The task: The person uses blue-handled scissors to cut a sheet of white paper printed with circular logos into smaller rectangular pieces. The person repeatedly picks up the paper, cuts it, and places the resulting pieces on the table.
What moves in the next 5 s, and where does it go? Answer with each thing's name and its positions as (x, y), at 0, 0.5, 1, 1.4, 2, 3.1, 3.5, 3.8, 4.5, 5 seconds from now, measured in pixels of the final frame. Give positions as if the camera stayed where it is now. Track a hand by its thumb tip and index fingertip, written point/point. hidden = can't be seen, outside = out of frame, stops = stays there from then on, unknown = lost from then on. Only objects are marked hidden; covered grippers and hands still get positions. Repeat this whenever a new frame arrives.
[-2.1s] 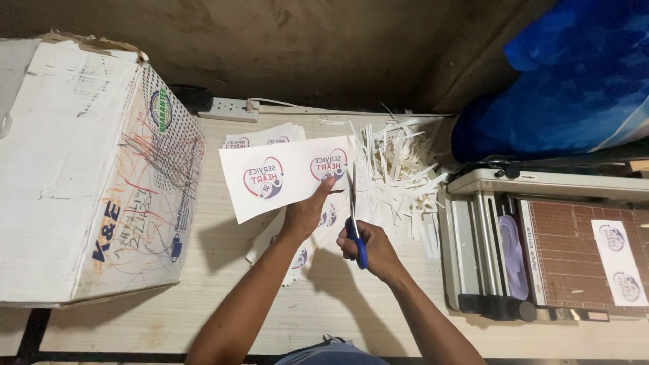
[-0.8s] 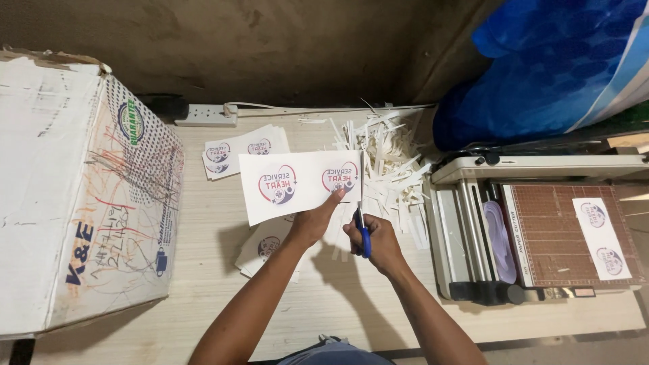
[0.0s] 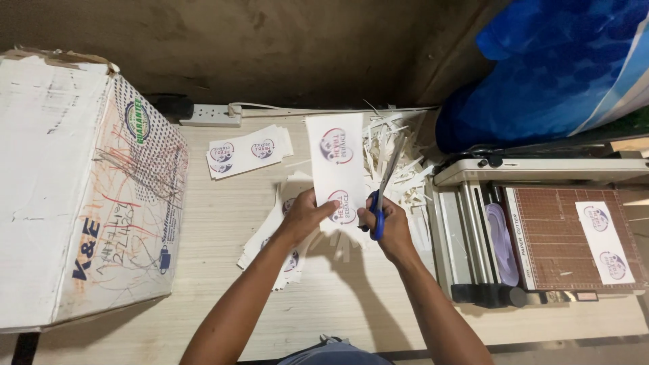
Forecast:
blue-handled scissors: (380, 195) (346, 220) (341, 219) (341, 216) (344, 212) (353, 204) (353, 204) (354, 204) (360, 192) (365, 186)
white paper sheet with two logos: (338, 172) (303, 130) (306, 128) (308, 125) (314, 138) (328, 155) (328, 156) (329, 157) (337, 164) (341, 176)
left hand: (339, 207)/(340, 198) (313, 176)/(309, 170) (317, 175)/(313, 167) (318, 174)/(315, 163) (323, 184)/(319, 173) (333, 200)/(327, 185) (333, 201)/(330, 189) (336, 202)/(331, 190) (340, 208)/(337, 193) (344, 219)/(340, 200)
right hand: (359, 210)/(364, 210) (331, 241)/(335, 240) (326, 239)/(330, 241) (328, 235)/(332, 241) (330, 233)/(335, 237) (335, 219)/(337, 222) (333, 215)/(337, 223) (334, 215)/(337, 222) (341, 200)/(342, 207) (345, 197)/(346, 201)

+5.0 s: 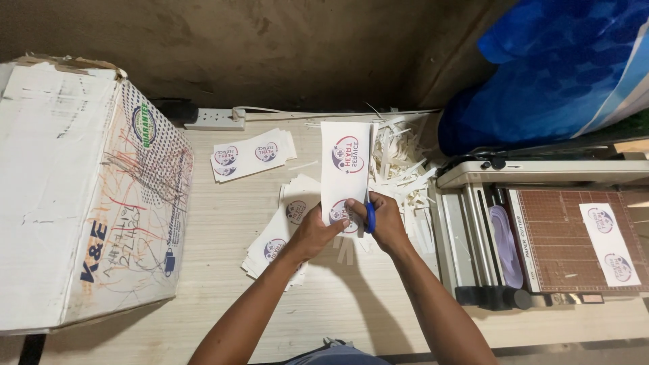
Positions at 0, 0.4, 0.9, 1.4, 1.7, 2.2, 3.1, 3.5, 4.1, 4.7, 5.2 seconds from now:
blue-handled scissors: (368, 190) (376, 188) (406, 182) (365, 198) (344, 224) (341, 220) (350, 211) (353, 210) (377, 198) (343, 227) (341, 223)
white paper sheet with two logos: (345, 179) (346, 188) (338, 191) (299, 189) (281, 176) (285, 175) (301, 185) (303, 184) (341, 176) (310, 142) (313, 139)
left hand: (347, 222)/(344, 203) (344, 229)/(342, 209) (293, 198)/(300, 185) (332, 197)/(329, 192) (317, 179)/(316, 173) (322, 179)/(320, 171) (335, 191)/(330, 185) (338, 191)/(335, 188) (341, 210)/(341, 196) (319, 181)/(313, 168) (321, 179)/(315, 164)
right hand: (349, 201)/(349, 204) (358, 201)/(360, 209) (383, 199)/(386, 200) (344, 210)/(346, 213) (329, 246)/(333, 244) (327, 239)/(333, 243) (334, 228)/(339, 234) (335, 226)/(343, 236) (356, 214)/(362, 214) (328, 249)/(333, 247) (327, 243)/(332, 246)

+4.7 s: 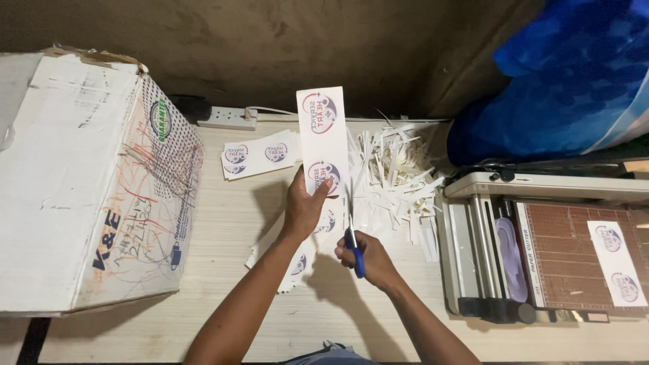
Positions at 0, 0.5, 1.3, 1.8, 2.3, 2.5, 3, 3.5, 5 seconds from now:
blue-handled scissors: (351, 228) (350, 224) (355, 216) (357, 214) (363, 210) (364, 208) (368, 205) (373, 200) (410, 189)
white paper sheet with two logos: (323, 142) (327, 140) (338, 149) (339, 151) (345, 163) (345, 165) (350, 169) (355, 175) (362, 215)
left hand: (331, 181)/(325, 168) (333, 179)/(327, 164) (339, 187)/(335, 171) (341, 190)/(336, 173) (345, 200)/(340, 182) (347, 202)/(342, 184) (348, 208)/(345, 189) (352, 212)/(349, 193) (350, 246)/(351, 227)
right hand: (336, 249)/(340, 248) (335, 244)/(339, 247) (338, 233)/(344, 238) (340, 230)/(346, 238) (344, 222)/(347, 229) (344, 220)/(348, 228) (346, 214)/(350, 223) (352, 208)/(354, 215) (388, 197)/(391, 198)

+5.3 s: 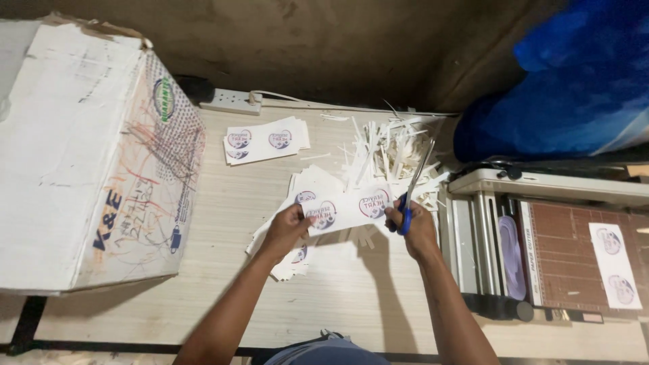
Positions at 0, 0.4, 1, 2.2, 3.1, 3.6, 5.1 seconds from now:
blue-handled scissors: (409, 195) (383, 207) (377, 218) (377, 219) (376, 220) (397, 214) (345, 211)
white paper sheet with two logos: (347, 210) (271, 193) (237, 124) (260, 129) stops
white paper sheet with two logos: (289, 213) (289, 213) (289, 213) (294, 216) (305, 212) (324, 189) (286, 161)
left hand: (316, 222)/(309, 214) (274, 209)/(274, 205) (231, 151)/(230, 149) (289, 209)/(281, 206) (297, 202)/(297, 198) (309, 189)/(310, 187) (330, 172)/(329, 163)
right hand: (387, 209)/(392, 207) (368, 218)/(368, 219) (364, 229)/(368, 234) (367, 232)/(372, 237) (366, 233)/(374, 241) (379, 217)/(380, 222) (329, 232)/(332, 231)

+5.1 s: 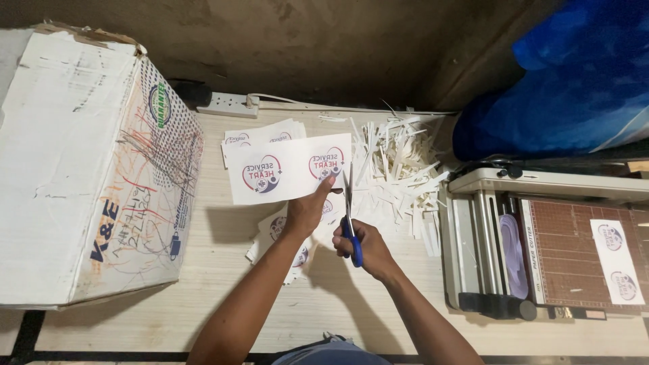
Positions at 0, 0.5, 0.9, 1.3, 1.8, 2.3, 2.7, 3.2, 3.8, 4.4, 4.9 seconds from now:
blue-handled scissors: (349, 217) (350, 217) (358, 208) (361, 207) (374, 207) (386, 203) (384, 202) (409, 186) (365, 211) (352, 214) (353, 212)
white paper sheet with two logos: (289, 168) (287, 169) (298, 177) (303, 178) (309, 174) (335, 181) (339, 187) (344, 211) (299, 176) (299, 168) (300, 165)
left hand: (333, 179)/(332, 169) (334, 176)/(336, 168) (344, 188)/(340, 178) (347, 190)/(344, 180) (347, 194)/(347, 185) (337, 190)/(341, 181) (336, 188)/(342, 181) (325, 187)/(342, 187) (332, 181)/(334, 178) (334, 175)/(333, 171) (335, 174)/(336, 172)
right hand: (333, 239)/(337, 237) (336, 235)/(340, 240) (342, 224)/(346, 229) (343, 221)/(350, 230) (356, 218)/(357, 223) (362, 217)/(366, 217) (363, 217)/(367, 216) (386, 195)/(392, 203) (345, 228)/(346, 226) (336, 232)/(340, 236) (337, 229)/(344, 236)

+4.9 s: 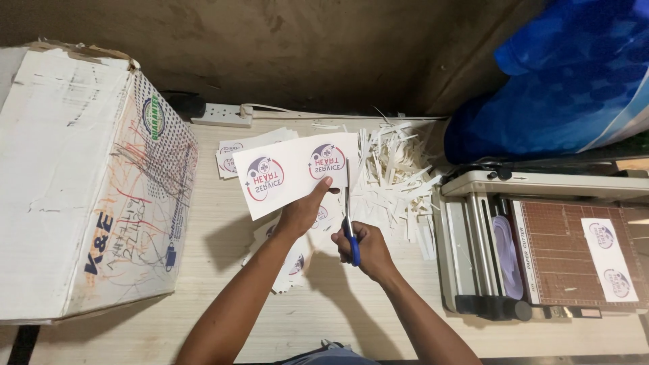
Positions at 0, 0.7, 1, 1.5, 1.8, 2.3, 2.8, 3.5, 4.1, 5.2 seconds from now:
blue-handled scissors: (348, 217) (361, 212) (365, 212) (388, 200) (383, 199) (343, 233) (346, 228) (353, 220) (356, 217) (371, 199)
white paper sheet with two logos: (295, 172) (315, 183) (317, 180) (342, 177) (344, 171) (316, 148) (320, 148) (334, 160) (338, 162) (350, 182)
left hand: (330, 181)/(330, 179) (344, 195)/(344, 189) (348, 195)/(347, 189) (344, 214)/(350, 200) (350, 209)/(345, 197) (322, 189)/(320, 179) (325, 188)/(323, 178) (336, 200)/(335, 187) (337, 202)/(338, 190) (348, 220)/(348, 208)
right hand: (333, 235)/(340, 241) (343, 225)/(348, 233) (346, 225)/(352, 234) (365, 213)/(371, 215) (360, 211)/(365, 211) (330, 256)/(334, 255) (333, 248)/(336, 252) (336, 237)/(341, 241) (338, 232)/(344, 239) (353, 206)/(349, 210)

